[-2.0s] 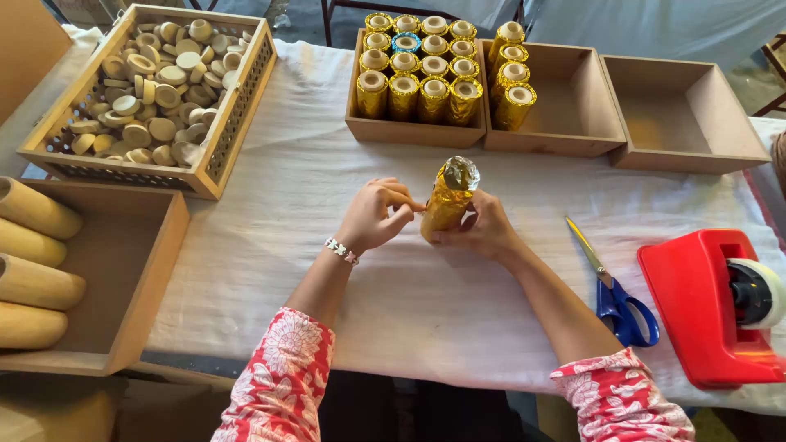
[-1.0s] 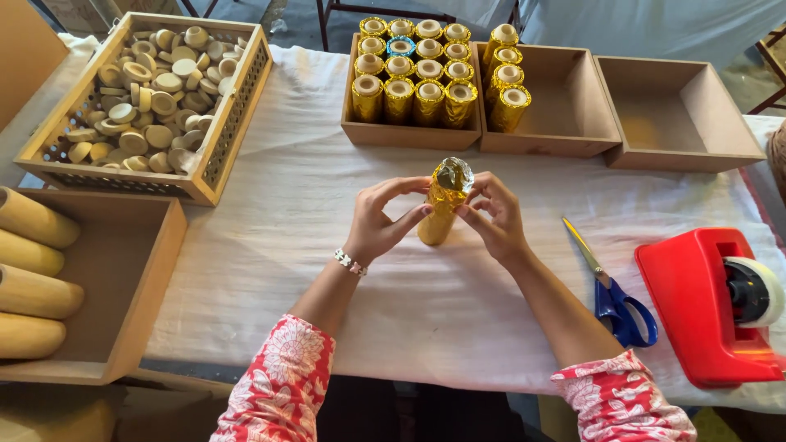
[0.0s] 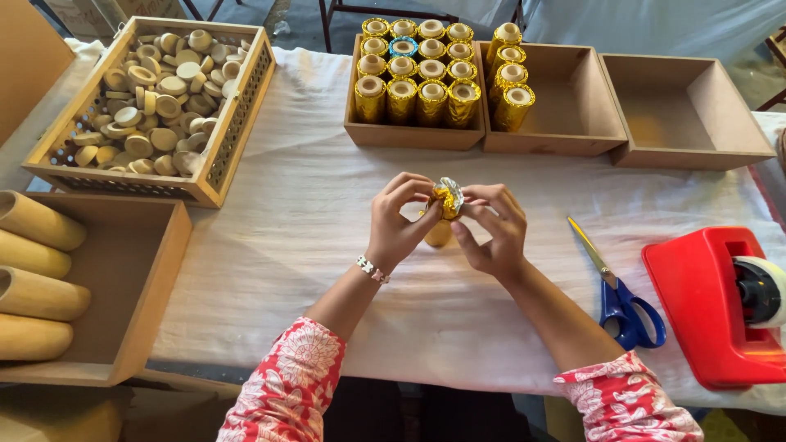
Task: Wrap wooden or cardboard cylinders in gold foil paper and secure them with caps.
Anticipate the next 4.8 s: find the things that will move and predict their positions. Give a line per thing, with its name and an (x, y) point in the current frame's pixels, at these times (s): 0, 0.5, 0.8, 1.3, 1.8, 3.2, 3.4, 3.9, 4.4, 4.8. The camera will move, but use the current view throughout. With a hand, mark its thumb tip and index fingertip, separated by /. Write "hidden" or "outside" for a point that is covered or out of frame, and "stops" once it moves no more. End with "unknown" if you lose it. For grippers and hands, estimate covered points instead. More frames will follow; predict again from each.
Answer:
left hand: (439, 201)/(437, 191) (438, 202)/(433, 192) (430, 206)/(437, 203) (431, 207)/(433, 194) (439, 223)/(441, 199) (345, 136)/(333, 119) (193, 107)/(164, 83) (211, 136)/(209, 103) (209, 135)/(212, 124) (269, 86)/(265, 78)

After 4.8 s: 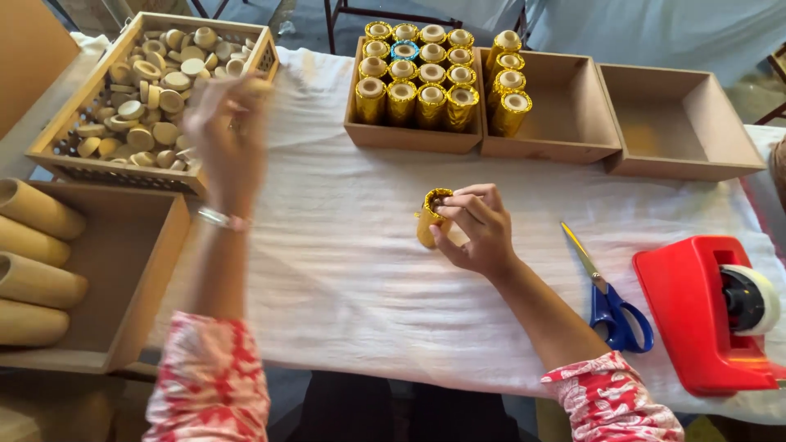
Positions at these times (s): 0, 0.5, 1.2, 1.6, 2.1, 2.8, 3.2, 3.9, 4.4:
round wooden cap: (254, 86) (444, 199) (441, 207) (444, 213) (470, 200) (449, 211) (445, 211) (442, 208) (445, 204)
left hand: (262, 84)/(258, 76) (436, 202)/(440, 187) (444, 231)/(447, 177) (444, 239)/(453, 184) (451, 241)/(453, 192) (450, 242)/(451, 193) (447, 242)/(448, 192) (445, 241)/(448, 188) (443, 250)/(443, 200)
right hand: (434, 222)/(441, 212) (431, 220)/(459, 199) (437, 218)/(449, 203) (442, 219)/(452, 209) (479, 200)/(484, 196) (456, 212)/(461, 204) (436, 232)/(441, 208) (422, 238)/(439, 206) (456, 221)/(452, 200)

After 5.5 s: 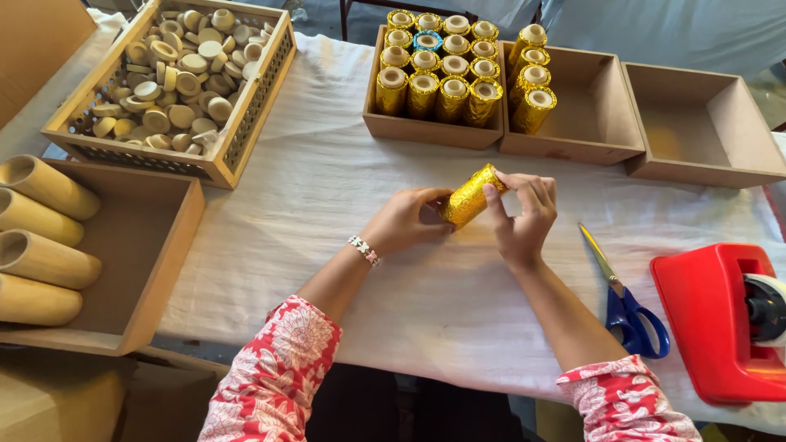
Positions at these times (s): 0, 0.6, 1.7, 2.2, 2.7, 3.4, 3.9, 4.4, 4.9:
gold foil-wrapped cylinder: (473, 196) (459, 201) (453, 205) (452, 205) (455, 205) (452, 205) (453, 208) stops
round wooden cap: (497, 177) (474, 183) (456, 194) (455, 192) (459, 192) (457, 191) (460, 195) stops
left hand: (452, 231)/(454, 193) (449, 236)/(445, 198) (457, 235)/(456, 195) (450, 235)/(451, 200) (453, 234)/(455, 199) (454, 238)/(457, 180) (450, 230)/(459, 192) (449, 228)/(460, 193) (439, 216)/(453, 181)
right hand: (487, 184)/(498, 175) (461, 200)/(472, 183) (448, 218)/(454, 193) (441, 226)/(451, 197) (442, 222)/(454, 199) (443, 220)/(462, 193) (447, 228)/(467, 188) (448, 230)/(467, 178) (449, 227)/(468, 188)

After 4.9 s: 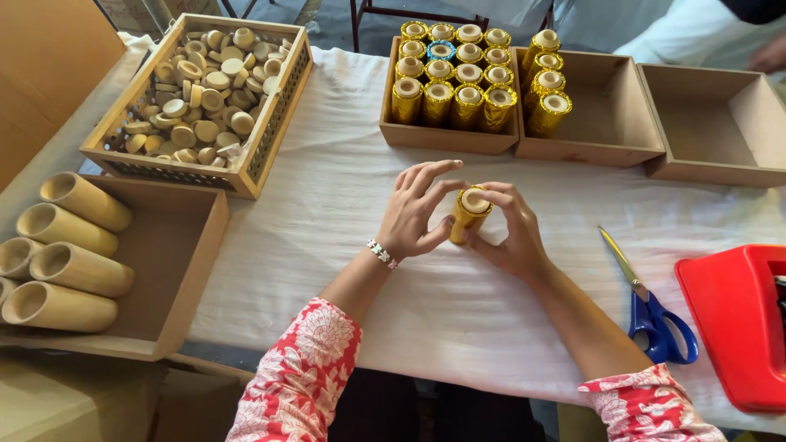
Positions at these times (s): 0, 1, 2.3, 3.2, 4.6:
gold foil-wrapped cylinder: (469, 215) (607, 74) (576, 61) stops
round wooden cap: (475, 200) (625, 50) (580, 48) stops
bare cardboard cylinder: (60, 307) (60, 307) (60, 307) (60, 307) (62, 290)
left hand: (450, 220)/(463, 185) (447, 213)/(459, 172) (454, 213)/(467, 170) (456, 204)/(460, 184) (113, 263)/(87, 263)
right hand: (460, 231)/(479, 191) (598, 79)/(626, 53) (676, 75)/(673, 70) (464, 215)/(463, 216) (465, 210)/(463, 214)

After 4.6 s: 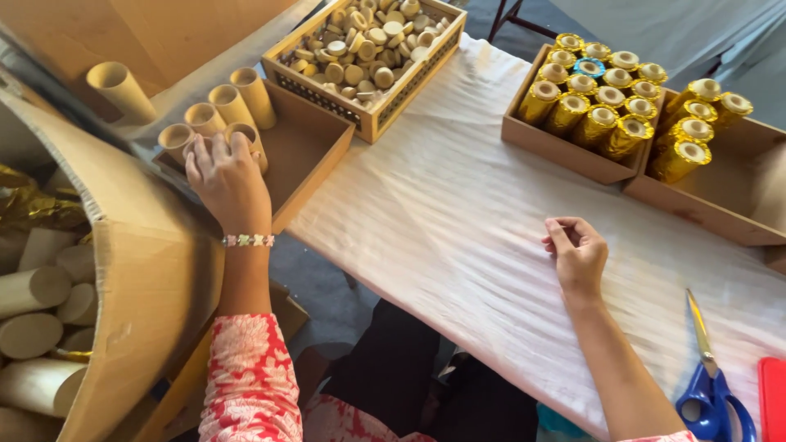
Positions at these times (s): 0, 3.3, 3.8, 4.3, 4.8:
bare cardboard cylinder: (215, 160) (543, 265) stops
gold foil sheet: hidden hidden hidden (388, 278) (579, 194)
right hand: (551, 221)/(548, 224) (573, 217)/(550, 227) (570, 218)/(547, 228) (572, 218)/(548, 228) (601, 215)/(598, 209)

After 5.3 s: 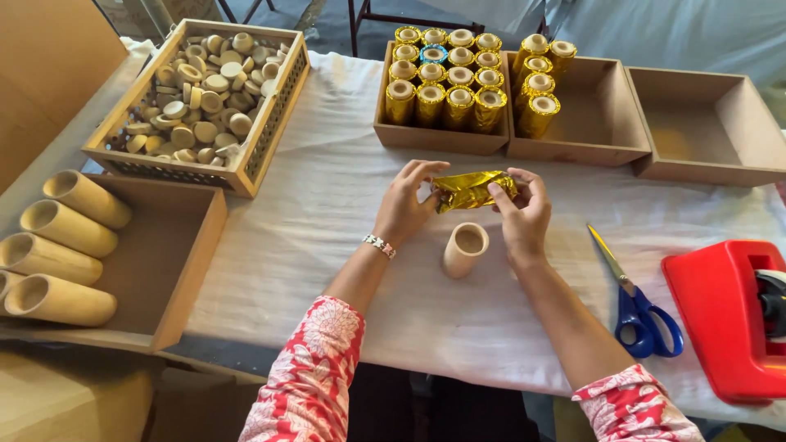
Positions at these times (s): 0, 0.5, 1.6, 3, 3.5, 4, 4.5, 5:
gold foil sheet: (473, 190) (465, 196) (460, 204) (470, 211) (461, 214) (461, 214) (455, 206) (460, 181)
left hand: (440, 192)/(445, 168) (441, 190)/(449, 180) (446, 189)/(441, 188) (459, 208)/(454, 204) (456, 200)/(455, 198) (453, 210)/(458, 204) (442, 189)/(440, 188) (432, 178)/(427, 175)
right hand: (492, 185)/(506, 170) (484, 188)/(494, 183) (463, 206)/(464, 199) (460, 222)/(469, 206) (476, 207)/(470, 207) (470, 201)/(466, 211) (466, 201)/(465, 216) (475, 201)/(479, 191)

